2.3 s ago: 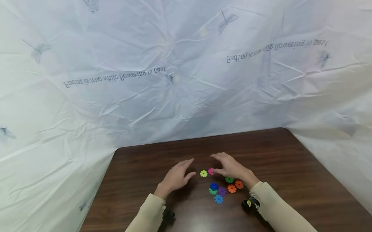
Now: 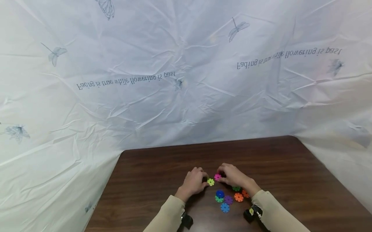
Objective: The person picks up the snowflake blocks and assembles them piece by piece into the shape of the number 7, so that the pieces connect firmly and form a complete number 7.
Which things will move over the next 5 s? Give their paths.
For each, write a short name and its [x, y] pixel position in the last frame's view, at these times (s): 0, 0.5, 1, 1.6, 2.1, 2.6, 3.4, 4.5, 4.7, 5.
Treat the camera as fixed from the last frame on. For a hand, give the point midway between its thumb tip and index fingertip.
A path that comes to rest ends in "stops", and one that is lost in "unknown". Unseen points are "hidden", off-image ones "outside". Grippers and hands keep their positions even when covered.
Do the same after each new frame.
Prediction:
yellow snowflake block: [210, 182] [212, 183] [212, 184] [212, 185] [211, 185] [211, 186] [204, 182] [202, 177] stops
pink snowflake block: [218, 177] [218, 177] [219, 176] [220, 176] [219, 178] [219, 178] [217, 175] [215, 170] [214, 169] [212, 168]
left hand: [210, 184] [213, 183] [212, 185] [214, 188] [211, 187] [211, 189] [207, 182] [204, 178] stops
right hand: [218, 179] [219, 179] [220, 177] [220, 178] [220, 178] [220, 178] [218, 175] [216, 169] [215, 168] [213, 167]

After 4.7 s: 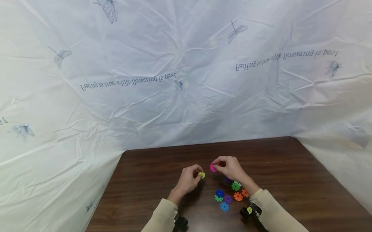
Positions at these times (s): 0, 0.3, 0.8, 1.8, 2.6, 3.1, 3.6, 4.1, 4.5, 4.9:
pink snowflake block: [213, 168] [212, 167] [209, 168] [208, 170] [207, 171] [208, 174] [207, 173] stops
right hand: [215, 167] [213, 166] [211, 168] [209, 169] [207, 170] [208, 173] [208, 172] [210, 170] [214, 169] [218, 168]

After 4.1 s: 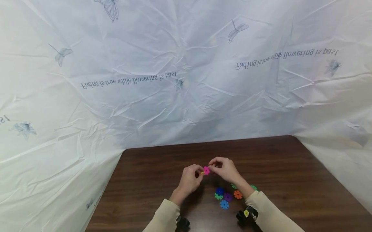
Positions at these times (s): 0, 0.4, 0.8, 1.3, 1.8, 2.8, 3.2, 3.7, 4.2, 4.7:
right hand: [210, 168] [214, 167] [218, 166] [224, 165] [227, 166] [231, 170] [232, 172] stops

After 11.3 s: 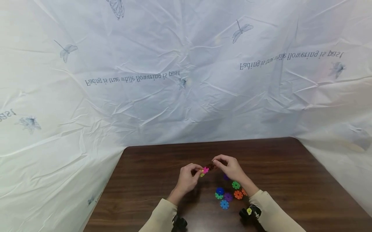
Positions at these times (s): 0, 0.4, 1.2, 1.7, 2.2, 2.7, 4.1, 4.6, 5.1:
dark purple snowflake block: [226, 177] [226, 177] [226, 177] [226, 177] [227, 177] [227, 176] [224, 172] [222, 169] [220, 167]
right hand: [216, 163] [218, 164] [222, 172] [224, 176] [225, 178] [227, 178] [225, 172] [223, 169] [221, 168]

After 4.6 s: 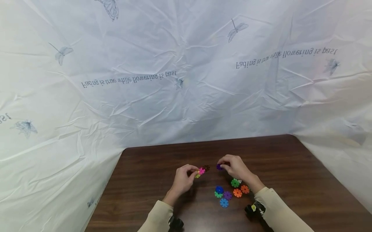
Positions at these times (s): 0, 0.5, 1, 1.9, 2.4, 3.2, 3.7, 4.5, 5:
dark purple snowflake block: [220, 167] [218, 165] [215, 165] [212, 164] [212, 165] [211, 166] stops
right hand: [221, 167] [219, 166] [217, 165] [214, 163] [215, 164] [214, 164] [213, 163] [212, 163] [212, 166]

